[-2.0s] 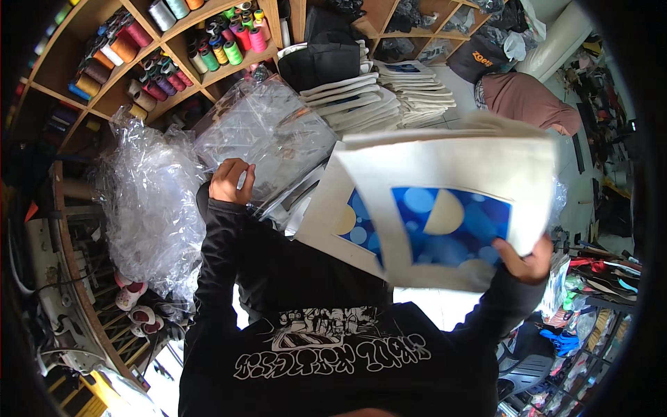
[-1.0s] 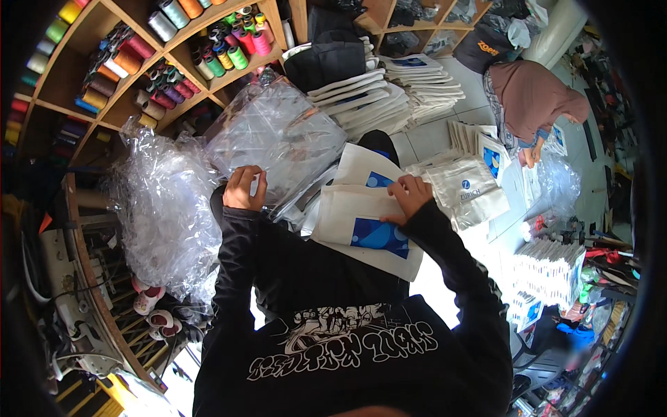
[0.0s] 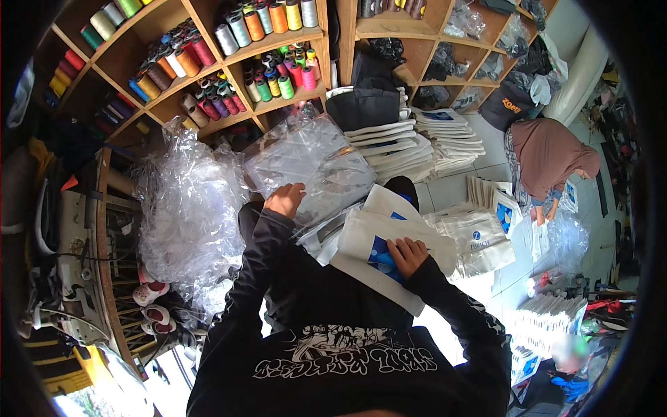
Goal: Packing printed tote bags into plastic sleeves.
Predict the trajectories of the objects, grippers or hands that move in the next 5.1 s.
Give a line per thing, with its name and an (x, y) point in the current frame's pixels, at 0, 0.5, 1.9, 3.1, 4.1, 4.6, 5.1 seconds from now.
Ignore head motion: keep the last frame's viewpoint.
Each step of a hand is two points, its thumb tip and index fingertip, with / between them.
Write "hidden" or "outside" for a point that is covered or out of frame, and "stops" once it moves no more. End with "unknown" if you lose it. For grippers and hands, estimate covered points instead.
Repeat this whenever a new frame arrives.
cream tote bag with blue print: (391, 246) (399, 225) (351, 172) (324, 211) (347, 233) (361, 215) (399, 202)
clear plastic sleeve: (310, 165) (306, 166) (295, 151) (299, 149) (350, 175) (370, 169) (409, 160)
left hand: (303, 194)/(301, 188) (297, 200)/(305, 192) (302, 181)/(325, 155) (287, 194)/(291, 178) (304, 227)/(305, 207) (324, 217)/(319, 191) (353, 209)/(349, 186)
right hand: (400, 259)/(394, 240) (419, 236)/(407, 217) (368, 185)/(373, 169) (354, 233)/(372, 204) (398, 255)/(397, 243) (435, 227)/(436, 213) (445, 225)/(447, 213)

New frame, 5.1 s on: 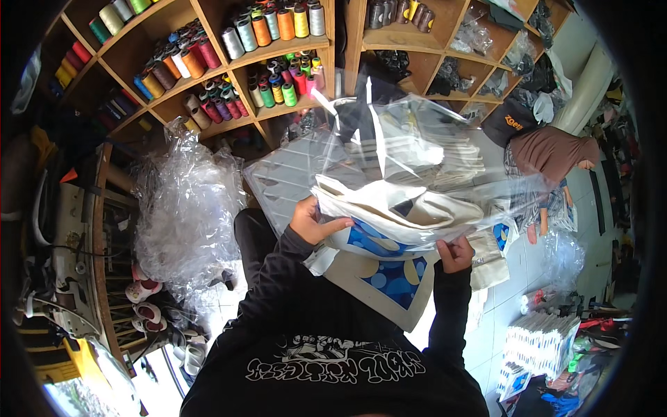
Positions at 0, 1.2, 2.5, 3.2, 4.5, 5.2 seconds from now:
cream tote bag with blue print: (394, 219) (408, 211) (409, 237) (417, 242) (403, 262) (355, 187)
clear plastic sleeve: (406, 177) (412, 191) (408, 243) (416, 248) (402, 267) (354, 182)
left hand: (348, 225)/(345, 201) (354, 233)/(346, 189) (322, 230)/(324, 229) (320, 236)/(321, 229) (298, 227)/(301, 224) (221, 94)/(231, 97)
right hand: (439, 243)/(443, 231) (462, 253)/(472, 231) (471, 273)/(473, 271) (488, 284)/(493, 271) (481, 295)/(487, 286) (475, 137)/(476, 130)

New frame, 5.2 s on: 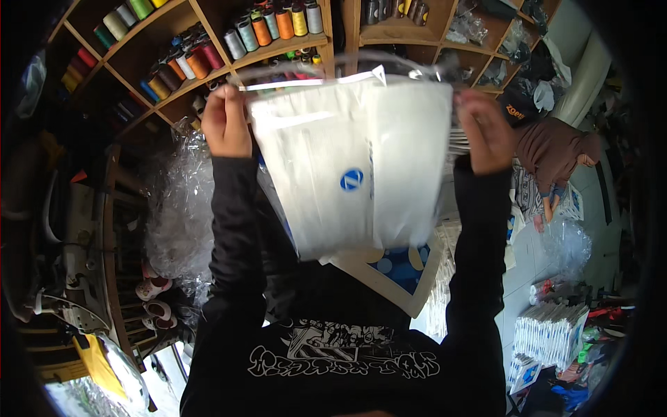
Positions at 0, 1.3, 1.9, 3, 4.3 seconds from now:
cream tote bag with blue print: (356, 169) (319, 171) (321, 163) stops
clear plastic sleeve: (354, 162) (319, 175) (320, 171) stops
left hand: (231, 86)/(240, 89) (319, 213)/(318, 191) (332, 211)/(324, 186) (368, 214)/(367, 208) (346, 214)/(345, 207)
right hand: (468, 118)/(469, 112) (326, 211)/(325, 190) (369, 218)/(377, 202) (371, 215)/(374, 203) (367, 208)/(375, 198)

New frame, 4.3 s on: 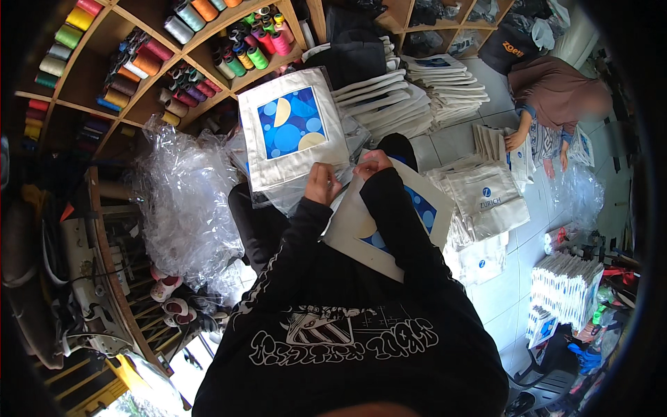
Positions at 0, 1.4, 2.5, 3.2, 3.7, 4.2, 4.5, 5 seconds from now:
left hand: (332, 182)/(329, 176) (235, 216)/(234, 207) (254, 195)/(252, 192) (244, 188)/(246, 187) (246, 185)/(251, 187) (253, 189)/(256, 191) (250, 185)/(253, 186) (249, 183)/(255, 184)
right hand: (356, 170)/(363, 158) (373, 169)/(368, 158) (362, 166)/(363, 161) (362, 152)/(364, 152) stops

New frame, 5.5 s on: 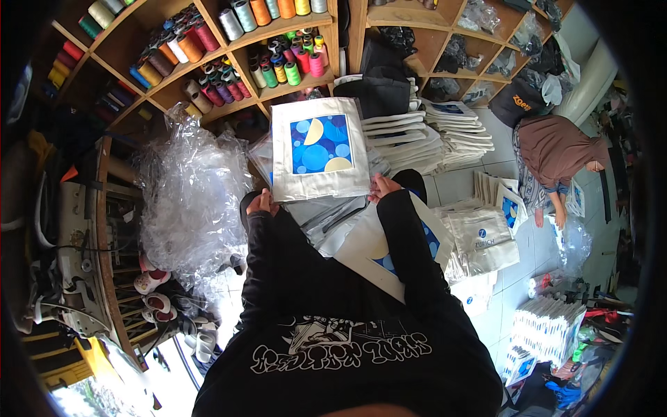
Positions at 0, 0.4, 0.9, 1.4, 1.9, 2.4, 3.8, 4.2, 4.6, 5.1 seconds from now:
cream tote bag with blue print: (320, 148) (316, 146) (334, 101) (529, 230) (568, 278) (491, 336) (480, 295) (484, 289) stops
cream tote bag with blue print: (386, 245) (386, 245) (386, 245) (386, 245) (386, 245) (386, 245) (405, 251) (404, 248) (423, 246) (454, 276)
clear plastic sleeve: (320, 149) (316, 147) (333, 104) (529, 230) (568, 278) (491, 336) (480, 295) (484, 289) stops
left hand: (267, 189)/(271, 193) (275, 183)/(271, 179) (291, 178)/(280, 154) (398, 257)/(413, 223) (425, 227)/(423, 212) (447, 267)/(454, 243) (363, 229)/(352, 203) (367, 233)/(357, 219) (379, 235)/(372, 210) (430, 294)/(454, 242)
right hand: (374, 178)/(371, 182) (357, 177)/(355, 168) (366, 176)/(362, 166) (446, 207)/(420, 181) (498, 310)/(486, 279) (479, 350)/(492, 347) (459, 287)/(467, 292) (443, 277)/(435, 276) (447, 281)/(452, 266) (510, 297)/(506, 289)

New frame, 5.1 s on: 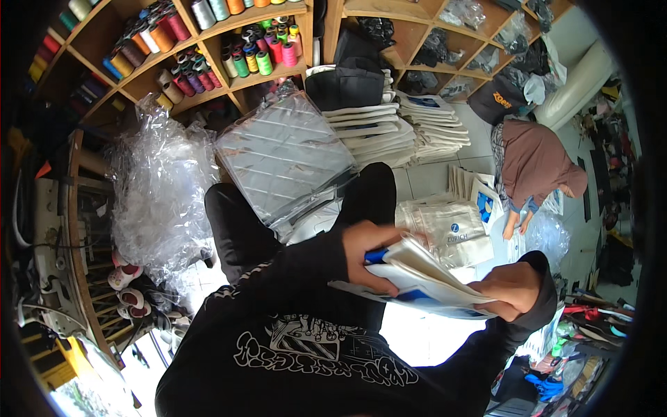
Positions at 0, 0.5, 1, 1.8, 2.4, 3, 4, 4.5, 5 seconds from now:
cream tote bag with blue print: (417, 279) (429, 242) (366, 261) (345, 271) stops
clear plastic sleeve: (285, 158) (285, 158) (285, 158) (291, 149) (293, 146) (292, 148) (290, 149) (292, 147) (297, 147)
left hand: (393, 295)/(422, 242) (385, 248)/(387, 220) (307, 206)/(301, 186) (284, 172)/(286, 170) (291, 178)/(282, 164) (269, 160)/(268, 158) (285, 180)/(254, 161) (282, 189)/(270, 169) (264, 172)/(264, 169)
right hand: (481, 303)/(478, 294) (480, 273)/(481, 261) (405, 299)/(387, 288) (331, 267)/(329, 262) (300, 181)/(296, 179) (307, 179)/(297, 181) (307, 180)/(306, 187) (307, 182)/(307, 179) (306, 183)/(305, 173)

